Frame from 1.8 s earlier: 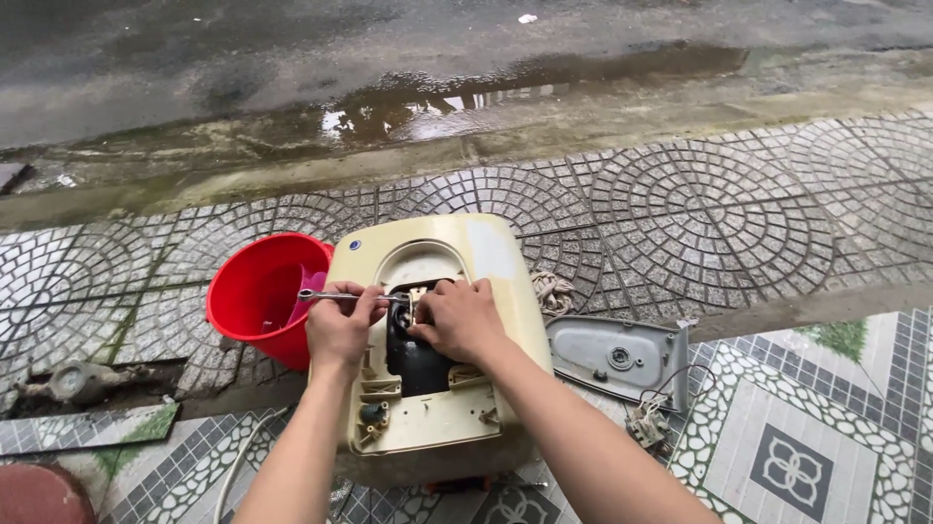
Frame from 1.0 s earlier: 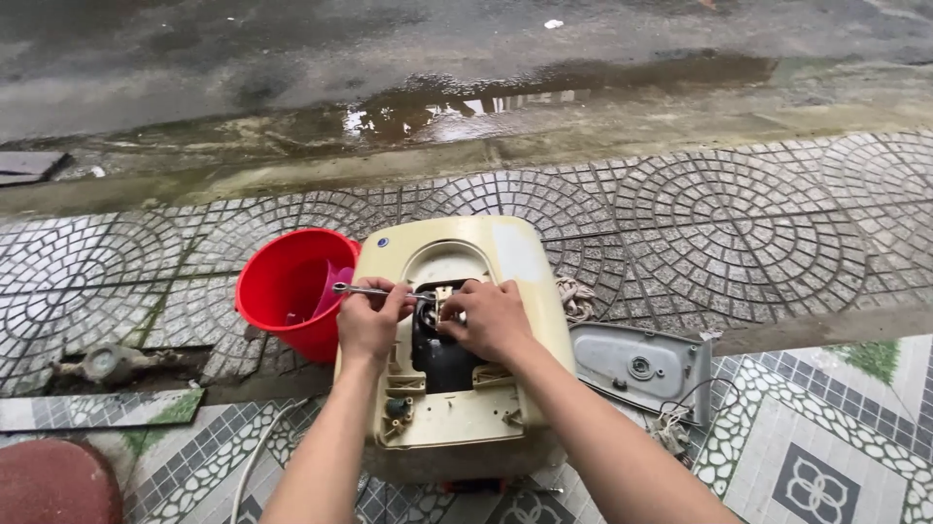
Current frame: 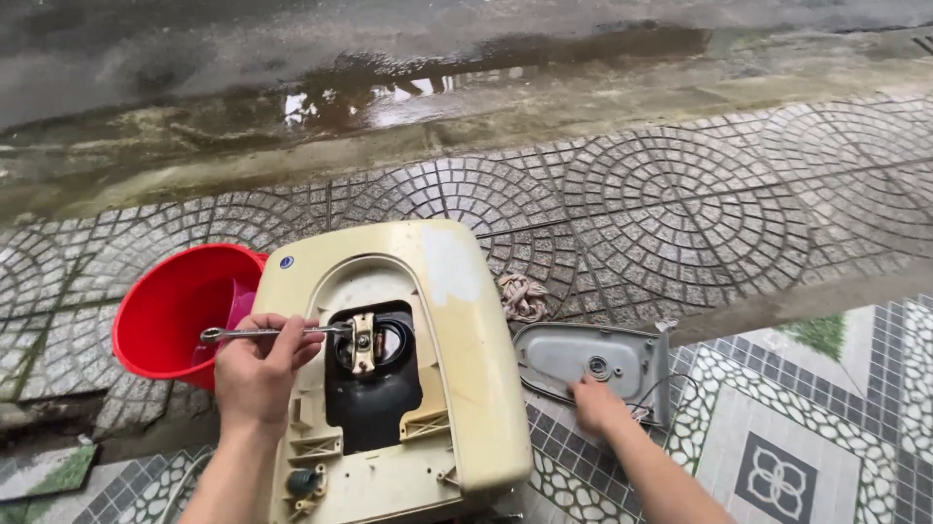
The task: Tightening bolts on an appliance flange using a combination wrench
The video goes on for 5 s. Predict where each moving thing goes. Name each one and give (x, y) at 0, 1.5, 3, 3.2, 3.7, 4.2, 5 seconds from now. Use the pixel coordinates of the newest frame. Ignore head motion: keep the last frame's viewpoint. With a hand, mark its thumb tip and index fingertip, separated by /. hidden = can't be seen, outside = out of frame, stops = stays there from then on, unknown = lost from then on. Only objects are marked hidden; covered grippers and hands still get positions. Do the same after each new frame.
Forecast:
silver combination wrench: (271, 332) (267, 339) (293, 335) (301, 335) (308, 319) (276, 339) (298, 339)
left hand: (300, 318)/(294, 327) (297, 326)/(296, 332) (323, 337)/(312, 335) (334, 340)/(319, 336) (338, 329)/(334, 322) (309, 333)/(300, 337) (325, 335)/(313, 337)
right hand: (587, 407)/(570, 393) (600, 449)/(605, 406) (357, 374)/(370, 318) (371, 348)/(369, 327) (373, 352)/(373, 320) (362, 342)/(365, 334) (375, 300)/(379, 301)

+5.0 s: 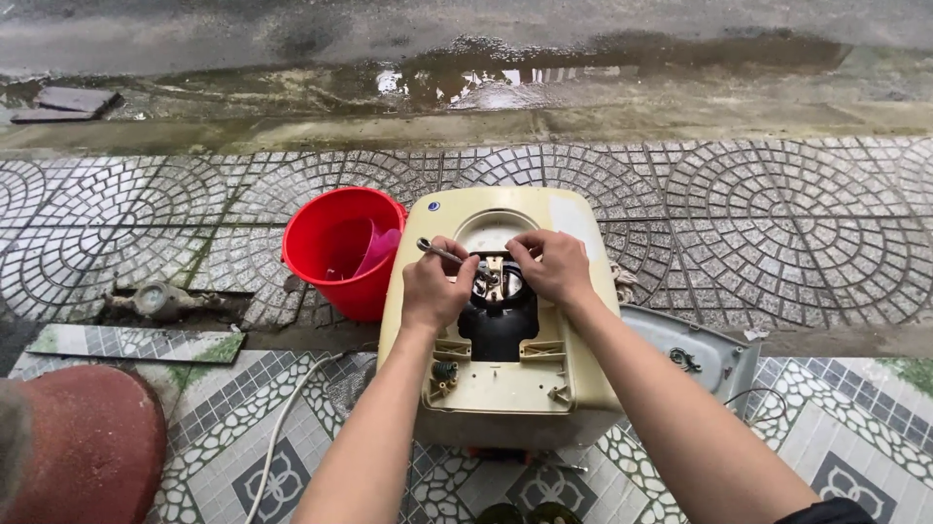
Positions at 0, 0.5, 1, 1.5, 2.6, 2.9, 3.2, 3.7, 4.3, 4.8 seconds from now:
silver combination wrench: (452, 258) (459, 258) (450, 249) (477, 265) (463, 259) (457, 255) (440, 247) (443, 249) (472, 264) (444, 246)
left hand: (474, 259)/(462, 259) (480, 263)/(472, 260) (473, 252)/(456, 247) (496, 270)/(483, 264) (485, 264)/(472, 262) (485, 259)/(472, 260) (459, 242)/(447, 246) (467, 244)/(457, 250) (494, 267)/(480, 265) (469, 250)/(465, 252)
right hand: (509, 242)/(509, 245) (510, 259)/(505, 249) (508, 263)/(502, 253) (507, 263)/(503, 253) (508, 264)/(501, 257) (504, 267)/(500, 258) (494, 282)/(496, 272) (492, 274)/(495, 264) (506, 262)/(504, 248) (499, 277)/(500, 260)

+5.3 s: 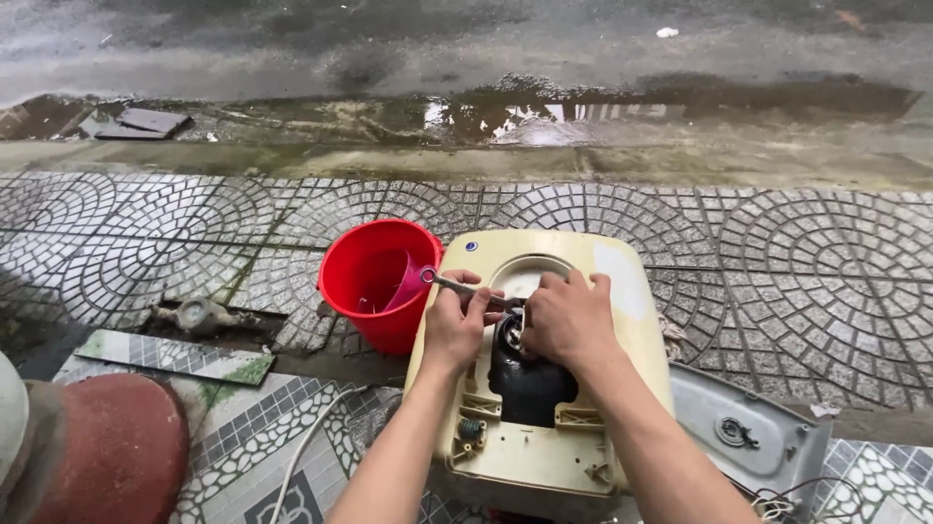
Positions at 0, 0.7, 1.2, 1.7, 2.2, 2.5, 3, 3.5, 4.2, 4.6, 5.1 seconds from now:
silver combination wrench: (469, 290) (469, 289) (485, 298) (489, 297) (494, 287) (467, 294) (489, 299) (487, 300) (488, 293) (465, 290) (472, 292)
left hand: (484, 289)/(479, 285) (484, 286)/(482, 286) (506, 303)/(499, 305) (513, 308)/(503, 306) (519, 304)/(517, 301) (491, 295)/(489, 297) (512, 305)/(500, 305) (513, 305)/(503, 305) (511, 302)/(505, 301) (485, 286)/(482, 294) (497, 292)/(493, 298)
right hand: (523, 328)/(535, 325) (529, 326)/(536, 327) (540, 347)/(526, 326) (527, 336)/(535, 325) (525, 351)/(536, 313) (525, 366)/(535, 310) (526, 367)/(535, 309) (525, 369)/(537, 311) (516, 360)/(530, 313) (528, 330)/(531, 322) (524, 330)/(529, 324)

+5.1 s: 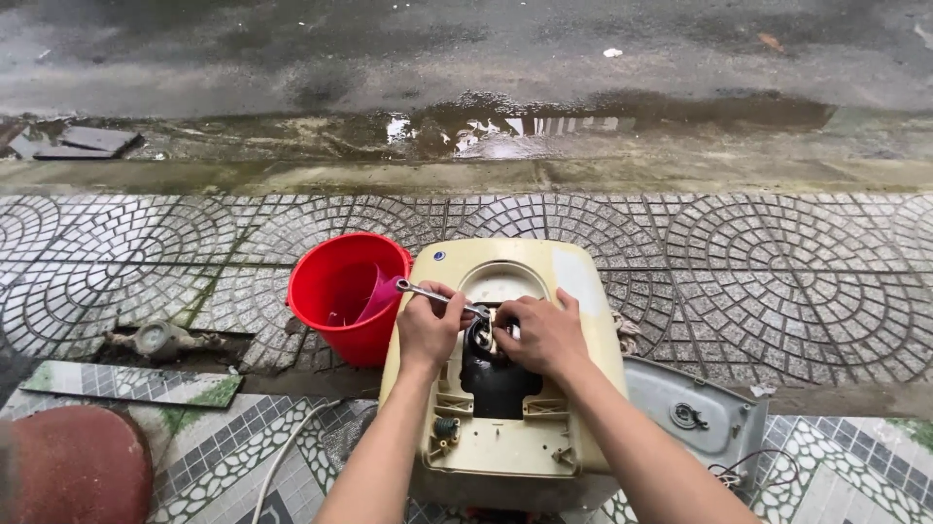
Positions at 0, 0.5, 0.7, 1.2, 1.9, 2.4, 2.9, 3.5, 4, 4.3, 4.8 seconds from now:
silver combination wrench: (440, 298) (458, 302) (461, 304) (459, 296) (442, 295) (450, 298) (460, 304) (458, 300) (434, 296) (447, 299) (448, 299)
left hand: (464, 297)/(461, 303) (487, 309)/(472, 308) (486, 311)/(472, 308) (487, 307)/(481, 308) (463, 293)/(458, 293) (474, 302)/(467, 303) (484, 309)/(467, 308) (484, 308)/(474, 307) (453, 289)/(445, 294) (474, 301)/(462, 305) (476, 304)/(466, 307)
right hand: (491, 331)/(496, 326) (495, 335)/(500, 315) (496, 335)/(499, 316) (491, 333)/(495, 320) (496, 332)/(497, 323) (498, 323)/(499, 310) (518, 316)/(509, 304) (509, 319)/(502, 314) (494, 338)/(494, 327) (496, 333)/(495, 321) (499, 336)/(501, 308)

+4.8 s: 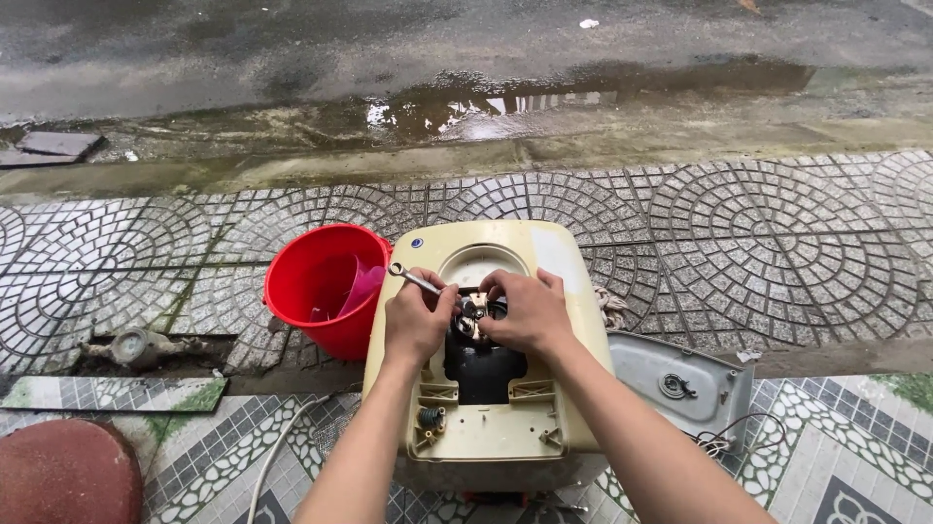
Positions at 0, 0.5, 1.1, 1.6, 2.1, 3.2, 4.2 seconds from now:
grey thermostat block with wires: (709, 451) (709, 451) (709, 451) (709, 451) (709, 451) (678, 359) (487, 359)
left hand: (456, 290)/(446, 294) (462, 293)/(447, 293) (459, 291)/(450, 293) (442, 277)/(437, 284) (445, 275)/(438, 281) (428, 275)/(427, 282) (425, 272)/(429, 285)
right hand: (482, 321)/(483, 292) (478, 321)/(480, 295) (477, 321)/(479, 302) (488, 303)/(482, 289) (688, 406)/(694, 388) (640, 350)/(665, 333) (483, 386)/(471, 304)

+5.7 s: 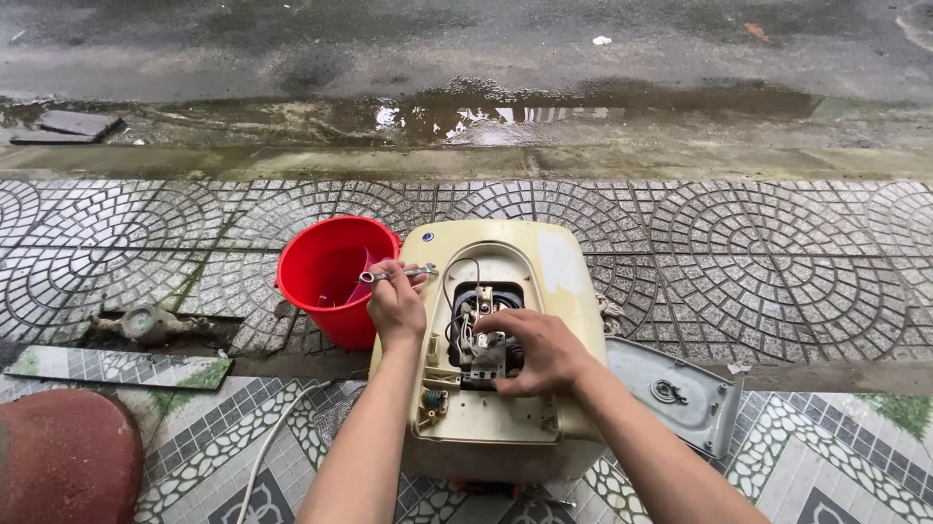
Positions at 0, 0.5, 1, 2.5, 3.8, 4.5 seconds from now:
silver combination wrench: (398, 274) (402, 273) (403, 274) (413, 274) (444, 283) (407, 290)
left hand: (388, 261)/(404, 268) (390, 259)/(407, 268) (392, 261)/(409, 269) (429, 263)/(434, 291) (447, 269)/(458, 286) (401, 263)/(421, 283)
right hand: (497, 385)/(469, 328) (489, 382)/(471, 318) (489, 371)/(478, 314) (468, 346)/(482, 305) (486, 311)/(484, 306) (487, 312)/(484, 300)

